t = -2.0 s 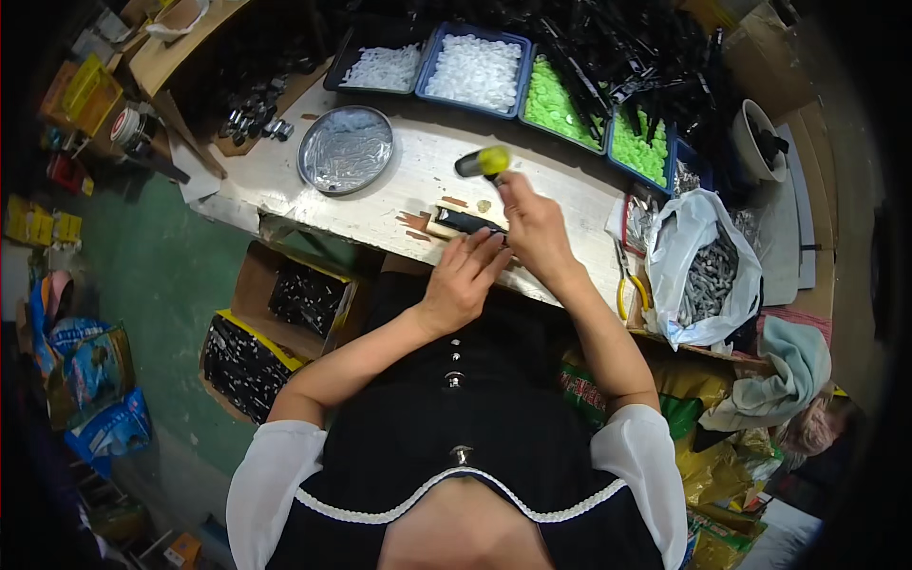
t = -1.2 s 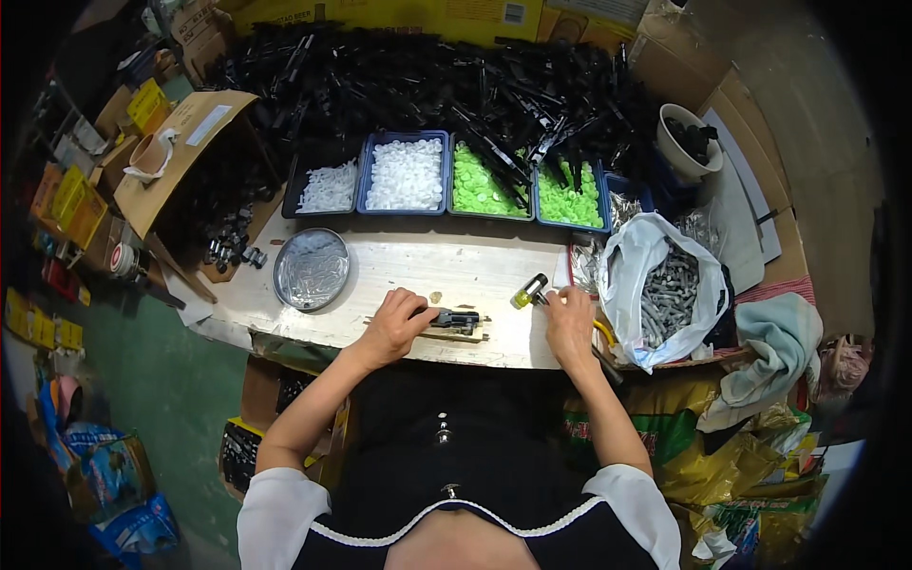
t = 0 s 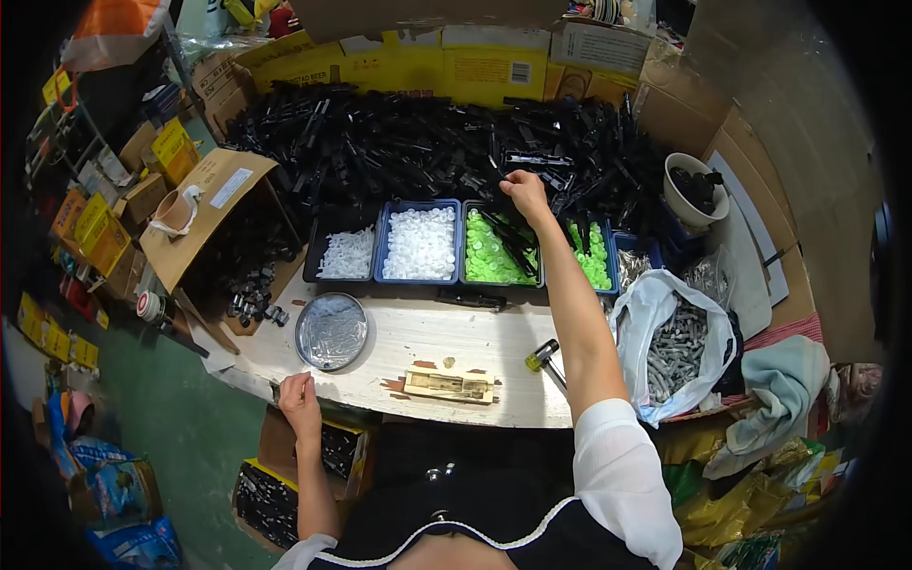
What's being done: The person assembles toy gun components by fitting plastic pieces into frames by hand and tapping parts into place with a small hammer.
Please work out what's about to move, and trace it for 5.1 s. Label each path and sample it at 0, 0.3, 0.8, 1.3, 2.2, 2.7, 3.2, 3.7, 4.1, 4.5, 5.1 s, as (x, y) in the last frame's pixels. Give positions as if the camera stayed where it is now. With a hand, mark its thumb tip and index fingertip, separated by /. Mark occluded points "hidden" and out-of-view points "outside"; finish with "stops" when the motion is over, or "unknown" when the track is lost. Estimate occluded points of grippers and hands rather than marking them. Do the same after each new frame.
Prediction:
black plastic toy gun frame: hidden hidden hidden (483, 239) (432, 381) (417, 383) (415, 382) (434, 385) (448, 386) (442, 381) (448, 386)
left hand: (308, 382)/(307, 377) (312, 381)/(311, 376) (302, 384)/(302, 381) (331, 378)/(329, 374) (427, 395)/(422, 366) (355, 350)/(345, 337) (292, 322)/(286, 318) (327, 347)/(329, 338) (429, 373)/(420, 368) (418, 370)/(414, 370) (425, 244)/(412, 238)
right hand: (501, 184)/(506, 180) (514, 170)/(520, 157) (463, 161)/(471, 155) (497, 255)/(488, 233) (459, 401)/(445, 373) (439, 400)/(426, 375) (440, 399)/(425, 376) (462, 373)/(456, 363) (472, 380)/(467, 373) (468, 378)/(466, 371) (600, 331)/(599, 326)

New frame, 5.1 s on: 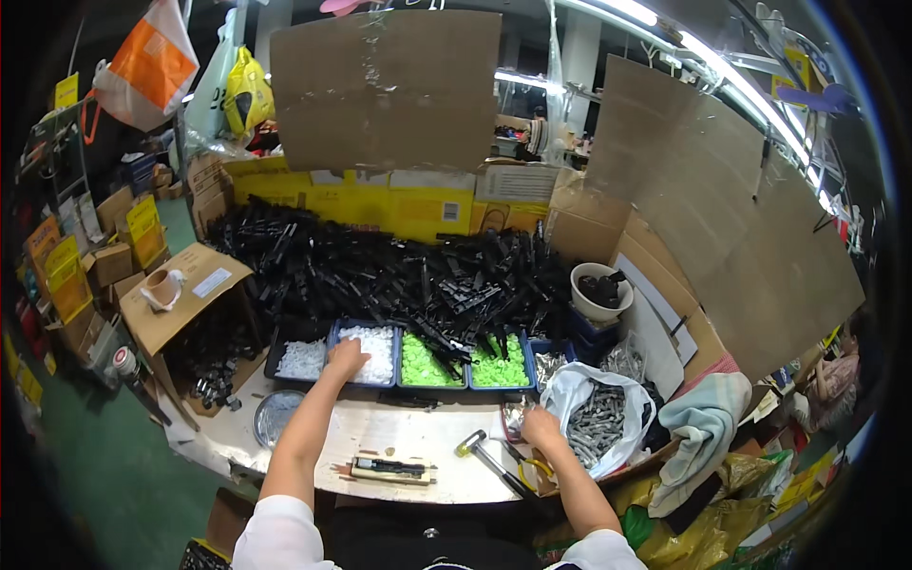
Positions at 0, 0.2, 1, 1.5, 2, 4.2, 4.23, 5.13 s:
left hand: (369, 357)/(358, 352) (365, 355)/(358, 352) (358, 340)/(358, 334) (419, 444)/(425, 439) (411, 462)/(416, 460) (372, 452)/(376, 446) (370, 452)/(374, 447) (381, 463)/(373, 455)
right hand: (527, 422)/(526, 418) (522, 419)/(523, 420) (528, 418)/(524, 415) (453, 428)/(448, 423) (429, 456)/(421, 452) (396, 457)/(397, 455) stops

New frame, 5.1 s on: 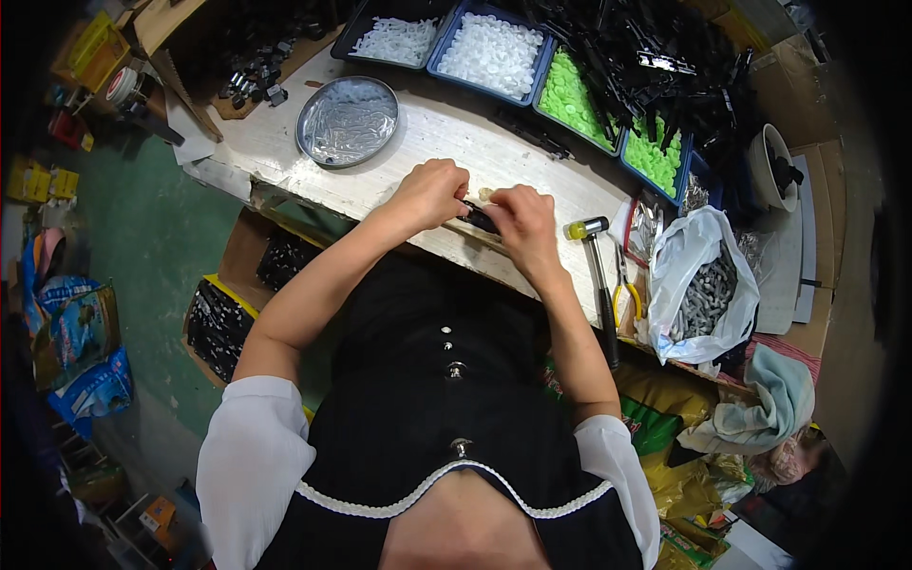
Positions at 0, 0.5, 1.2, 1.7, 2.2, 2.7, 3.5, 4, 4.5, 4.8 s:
small green plastic gear: hidden hidden (583, 99) (523, 221) (519, 226) (497, 223) hidden hidden hidden hidden
left hand: (461, 211)/(454, 198) (541, 133)/(535, 126) (579, 106)/(578, 103) (518, 225)/(519, 215) (514, 235)/(513, 223) (491, 231)/(494, 223) (468, 217)/(471, 197) (463, 232)/(471, 209) (464, 229)/(466, 214) (573, 186)/(573, 173)
right hand: (491, 211)/(495, 210) (572, 237)/(580, 234) (576, 222)/(580, 218) (540, 191)/(544, 189) (528, 189)/(532, 191) (499, 199)/(505, 198) (497, 232)/(500, 229) (481, 231)/(482, 223) (524, 232)/(525, 225) (637, 241)/(635, 237)

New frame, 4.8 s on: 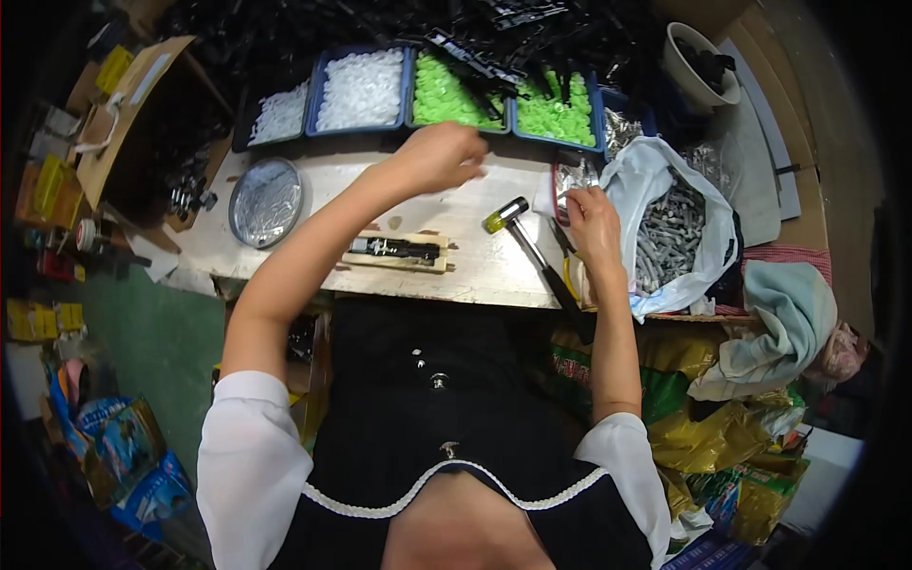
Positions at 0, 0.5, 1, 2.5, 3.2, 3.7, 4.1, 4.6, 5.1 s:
small green plastic gear: hidden hidden (550, 89) (406, 240) (386, 247) hidden hidden hidden (397, 249)
left hand: (474, 176)/(470, 164) (538, 123)/(537, 118) (547, 92)/(548, 87) (415, 243)/(415, 238) (390, 253)/(388, 248) (390, 253)/(389, 243) (395, 252)/(391, 244) (383, 232)/(379, 224) (297, 109)/(291, 105)
right hand: (571, 202)/(568, 198) (579, 209)/(577, 204) (589, 196)/(586, 189) (434, 244)/(425, 235) (408, 248)/(411, 243) (423, 244)/(418, 236) (668, 203)/(669, 195) (652, 211)/(656, 209) (652, 220)/(654, 214)

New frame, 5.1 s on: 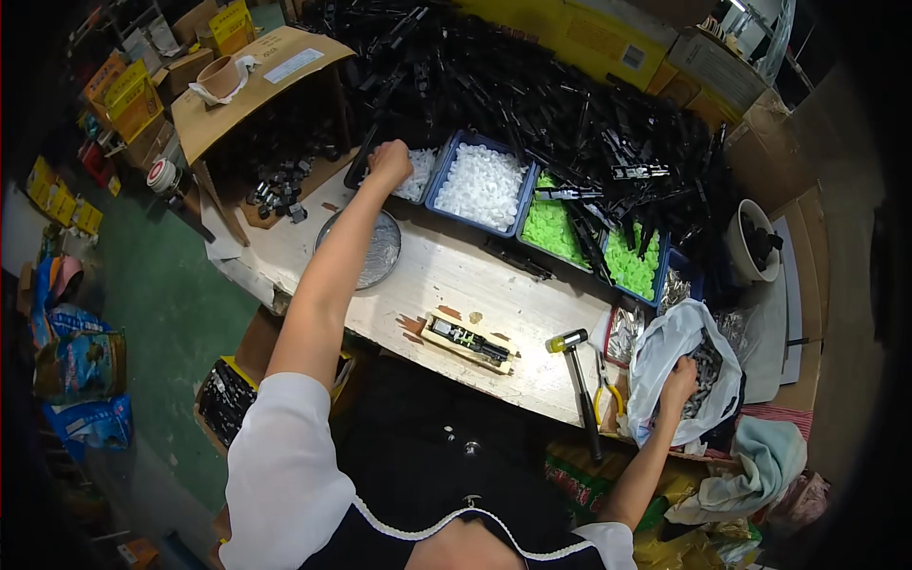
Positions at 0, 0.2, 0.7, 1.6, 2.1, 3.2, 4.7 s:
small translucent white plastic piece: hidden (409, 143) (363, 221) (392, 219) (412, 272) (453, 331) hidden
gray plastic bar: hidden hidden hidden (571, 332) (485, 324) (469, 344) (487, 348)
left hand: (408, 168)/(403, 161) (404, 153)/(400, 150) (364, 225)/(363, 215) (388, 221)/(387, 215) (408, 269)/(412, 263) (457, 319)/(459, 319) (468, 341)/(466, 340)
right hand: (673, 368)/(677, 363) (677, 371)/(683, 367) (682, 363)/(687, 358) (576, 334)/(582, 326) (501, 332)/(505, 318) (491, 346)/(480, 340) (511, 356)/(505, 350)

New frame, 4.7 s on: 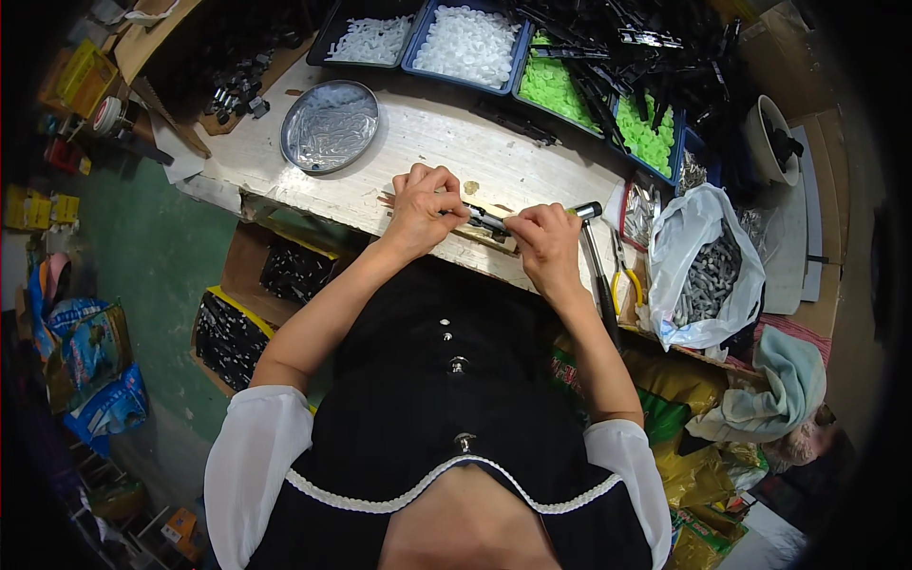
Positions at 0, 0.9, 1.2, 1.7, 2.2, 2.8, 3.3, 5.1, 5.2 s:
small hammer with yellow tip and black handle: (598, 268) (598, 268) (598, 268) (598, 268) (598, 268) (576, 259) (556, 262) (505, 218) (503, 215)
black plastic toy gun frame: (476, 219) (472, 227) (479, 218) (437, 207) (447, 211) (477, 222) (478, 223) (450, 211) (449, 212)
black plastic frame cover: hidden (576, 85) (609, 101) (456, 206) (449, 207) (479, 216) (481, 216) (451, 205) (450, 205)
left hand: (464, 219)/(462, 217) (458, 226)/(458, 223) (461, 219)/(464, 205) (417, 214)/(418, 189) (432, 211)/(450, 184) (430, 212)/(468, 206) (434, 215)/(467, 210) (465, 254)/(488, 228) (464, 254)/(487, 229)
right hand: (516, 235)/(509, 227) (587, 99)/(591, 86) (613, 93)/(602, 80) (462, 217)/(463, 192) (462, 221)/(461, 194) (573, 258)/(578, 244) (541, 252)/(543, 239) (478, 202)/(486, 199) (477, 199)/(486, 197)

